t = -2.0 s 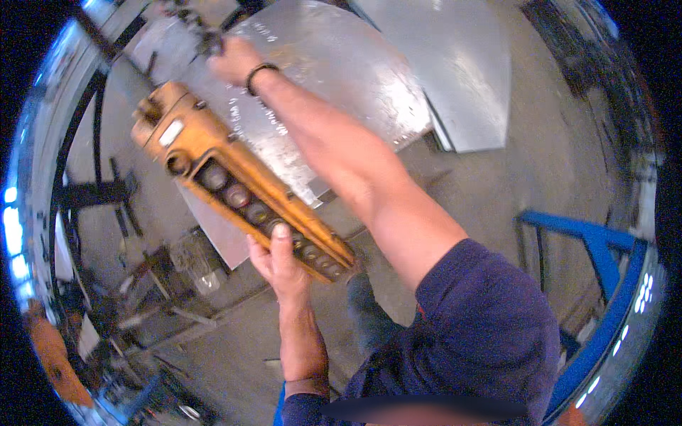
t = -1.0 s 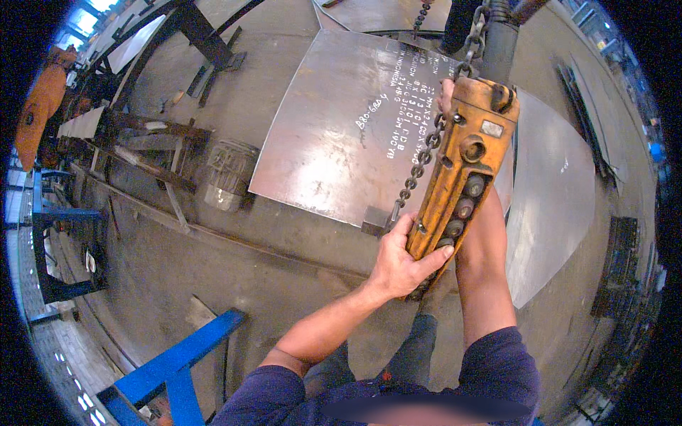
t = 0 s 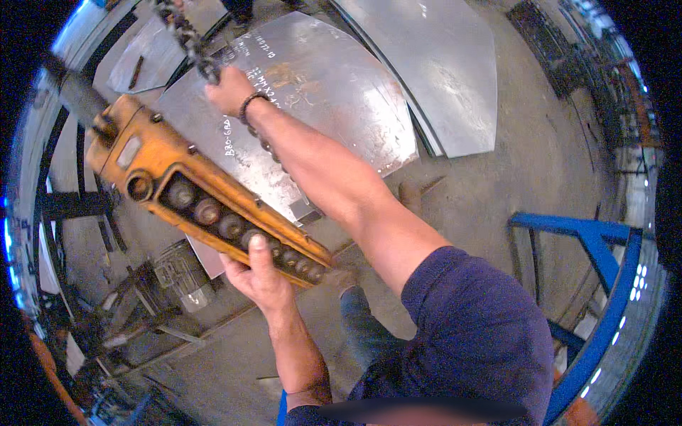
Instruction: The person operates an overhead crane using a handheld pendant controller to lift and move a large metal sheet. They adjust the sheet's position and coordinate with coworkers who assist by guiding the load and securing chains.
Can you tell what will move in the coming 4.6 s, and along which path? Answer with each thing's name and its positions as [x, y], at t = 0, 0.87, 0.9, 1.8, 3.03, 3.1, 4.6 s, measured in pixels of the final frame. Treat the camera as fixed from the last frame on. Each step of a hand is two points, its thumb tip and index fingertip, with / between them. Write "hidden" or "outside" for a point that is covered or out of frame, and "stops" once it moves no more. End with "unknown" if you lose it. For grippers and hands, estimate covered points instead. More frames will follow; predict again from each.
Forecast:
yellow crane pendant controller: [202, 197] [218, 168] [217, 164] [135, 175] [133, 331] [131, 327] [144, 373]
lifting chain with plate clamp: [213, 77] [245, 78] [248, 76] [206, 66] [165, 165] [163, 153] [163, 116]
left hand: [252, 236]/[235, 216] [272, 219]/[248, 201] [272, 216]/[247, 198] [179, 212]/[166, 197] [186, 357]/[163, 343] [183, 355]/[162, 342] [182, 402]/[174, 381]
right hand: [206, 89]/[219, 85] [221, 101]/[227, 95] [222, 102]/[229, 96] [227, 102]/[232, 96] [237, 89]/[247, 90] [240, 92]/[250, 94] [364, 209]/[372, 179]

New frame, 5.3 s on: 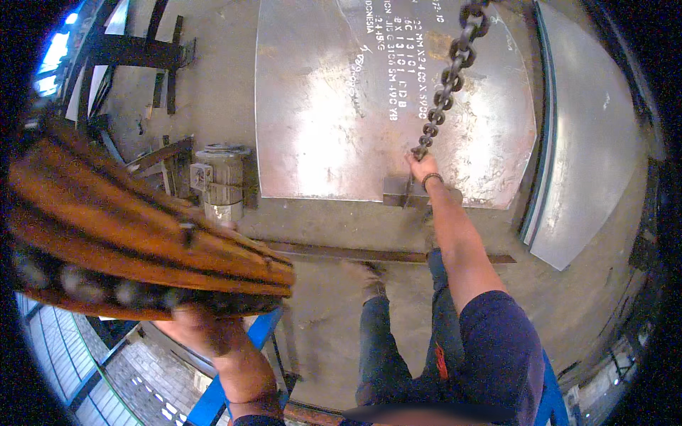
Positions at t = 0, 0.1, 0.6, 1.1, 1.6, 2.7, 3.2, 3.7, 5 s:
yellow crane pendant controller: [133, 245] [147, 237] [152, 240] [142, 240] [145, 221] [193, 229] [186, 192] [122, 141] hidden
lifting chain with plate clamp: [439, 112] [431, 117] [444, 135] [446, 130] [416, 93] [407, 116] [418, 112] [355, 111] hidden
left hand: [161, 293]/[144, 237] [135, 293]/[132, 217] [117, 286]/[114, 234] [118, 280]/[115, 234] [118, 259]/[119, 206] [124, 213]/[137, 169] [118, 182]/[134, 144] [135, 177]/[140, 155] unknown
right hand: [404, 152]/[412, 158] [407, 149]/[412, 159] [418, 173]/[427, 178] [417, 179]/[426, 182] [411, 155]/[419, 158] [404, 169]/[411, 167] [398, 197]/[410, 189] [439, 190]/[448, 175] unknown

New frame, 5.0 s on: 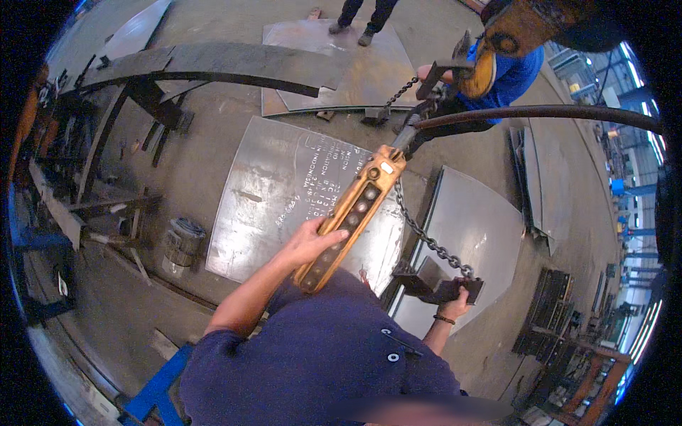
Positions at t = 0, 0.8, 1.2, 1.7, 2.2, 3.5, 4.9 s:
yellow crane pendant controller: [350, 218] [314, 276] [319, 268] [334, 279] [319, 278] [255, 232] [262, 205]
lifting chain with plate clamp: [428, 243] [443, 270] [401, 288] [397, 310] [368, 290] [385, 217] [431, 167]
left hand: [345, 234]/[342, 226] [304, 292]/[300, 278] [310, 280]/[312, 262] [331, 275]/[340, 283] [323, 274]/[328, 284] [240, 227]/[265, 230] [251, 195]/[268, 193]
right hand: [461, 287]/[466, 278] [473, 290]/[470, 283] [451, 324]/[447, 317] [410, 368]/[411, 363] [374, 347]/[379, 345] [385, 275]/[398, 270] [419, 232]/[423, 227]

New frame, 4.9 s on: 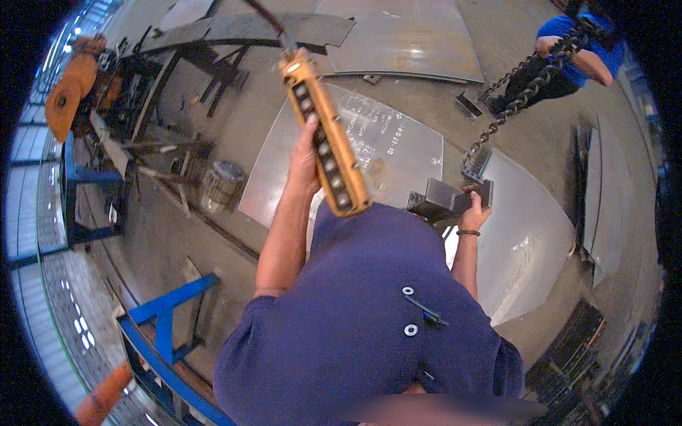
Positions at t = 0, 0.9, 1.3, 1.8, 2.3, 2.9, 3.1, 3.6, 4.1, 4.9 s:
yellow crane pendant controller: [324, 135] [410, 153] [418, 154] [410, 144] [408, 131] [392, 125] [393, 130] [387, 138] [391, 143] [398, 125]
lifting chain with plate clamp: [492, 130] [515, 212] [527, 218] [565, 280] [589, 307] [543, 302] [588, 328] [622, 234] [645, 217] [564, 169]
left hand: [314, 123]/[332, 124] [399, 157]/[412, 148] [424, 173]/[424, 153] [416, 163]/[415, 145] [411, 145]/[422, 145] [391, 141]/[400, 131] [393, 148]/[400, 139] [388, 157]/[393, 143] [391, 163]/[393, 146] [399, 150]/[395, 137]
right hand: [472, 193]/[476, 189] [486, 215]/[486, 211] [483, 215]/[485, 210] [475, 210]/[483, 206] [479, 194]/[485, 193] [472, 198]/[477, 197] [478, 207]/[484, 205] [478, 205]/[480, 200] [478, 194]/[481, 191] [477, 204]/[479, 200]

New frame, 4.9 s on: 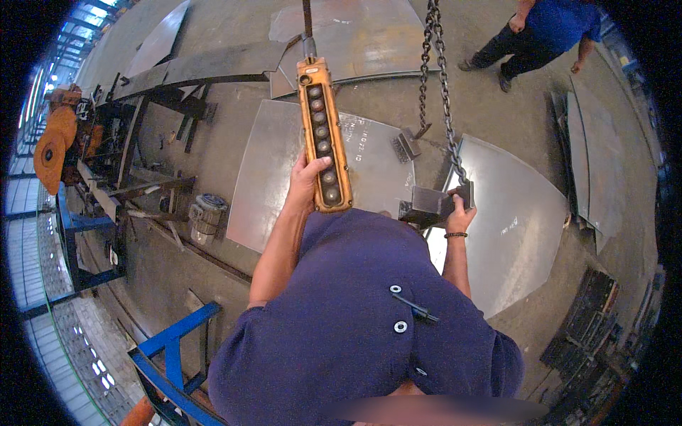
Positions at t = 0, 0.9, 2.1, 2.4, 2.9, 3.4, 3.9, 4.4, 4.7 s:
yellow crane pendant controller: [323, 135] [338, 129] [351, 131] [348, 121] [358, 130] [370, 163] [371, 174] [359, 125] [363, 125]
lifting chain with plate clamp: [447, 117] [472, 87] [507, 78] [446, 72] [562, 226] [562, 226] [562, 226] [504, 36] [473, 37]
lifting chain with plate clamp: [423, 80] [423, 80] [423, 80] [423, 80] [423, 80] [423, 80] [423, 80] [443, 33] [429, 38]
left hand: [326, 159]/[326, 147] [341, 163]/[337, 144] [357, 155]/[351, 142] [355, 144]/[350, 138] [363, 161]/[352, 144] [376, 190]/[370, 175] [377, 197]/[371, 180] [374, 149]/[356, 140] [377, 149]/[357, 140]
right hand: [453, 195]/[455, 189] [465, 208]/[467, 202] [453, 180]/[455, 175] [438, 173]/[437, 169] [441, 189]/[448, 175] [531, 121]/[568, 116] [499, 45]/[548, 44] outside [429, 14]/[431, 12]

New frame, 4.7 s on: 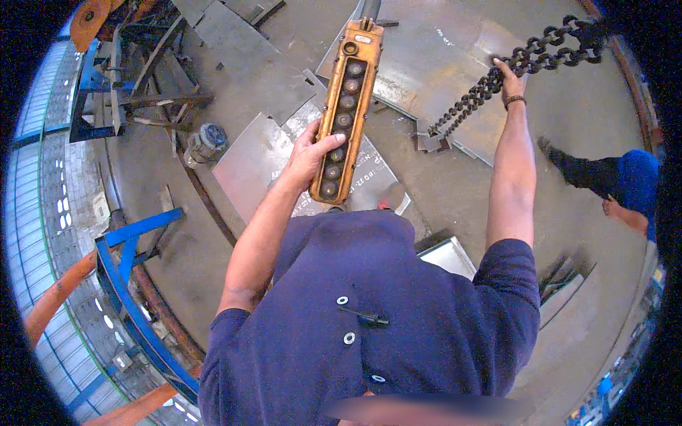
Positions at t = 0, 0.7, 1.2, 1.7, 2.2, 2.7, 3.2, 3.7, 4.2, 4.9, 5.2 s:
yellow crane pendant controller: [347, 113] [363, 117] [320, 141] [317, 130] [331, 129] [358, 147] [270, 204] [291, 198] [290, 213] [285, 255] [279, 253]
lifting chain with plate clamp: [490, 91] [486, 127] [450, 180] [500, 127] [540, 97] [587, 142] [412, 255] [394, 297] [377, 371] [397, 385] [419, 340]
lifting chain with plate clamp: [482, 83] [486, 117] [482, 146] [502, 122] [513, 84] [547, 80] [524, 102] [516, 124] [501, 148] [490, 198] [486, 186]
left hand: [342, 136]/[339, 122] [365, 108]/[363, 120] [320, 137]/[324, 145] [312, 125]/[326, 136] [328, 122]/[340, 130] [348, 178]/[361, 130] [265, 241]/[274, 177] [284, 231]/[305, 185] [287, 249]/[295, 208] [281, 281]/[288, 253] [277, 279]/[282, 250]
right hand: [495, 63]/[501, 63] [461, 125]/[465, 124] [507, 123]/[509, 128] [536, 87]/[540, 100] [540, 47]/[548, 54] [579, 48]/[589, 53] [570, 65]/[578, 71] [563, 89]/[576, 95] [537, 132]/[556, 136] [515, 188]/[533, 188] [519, 165]/[536, 165]

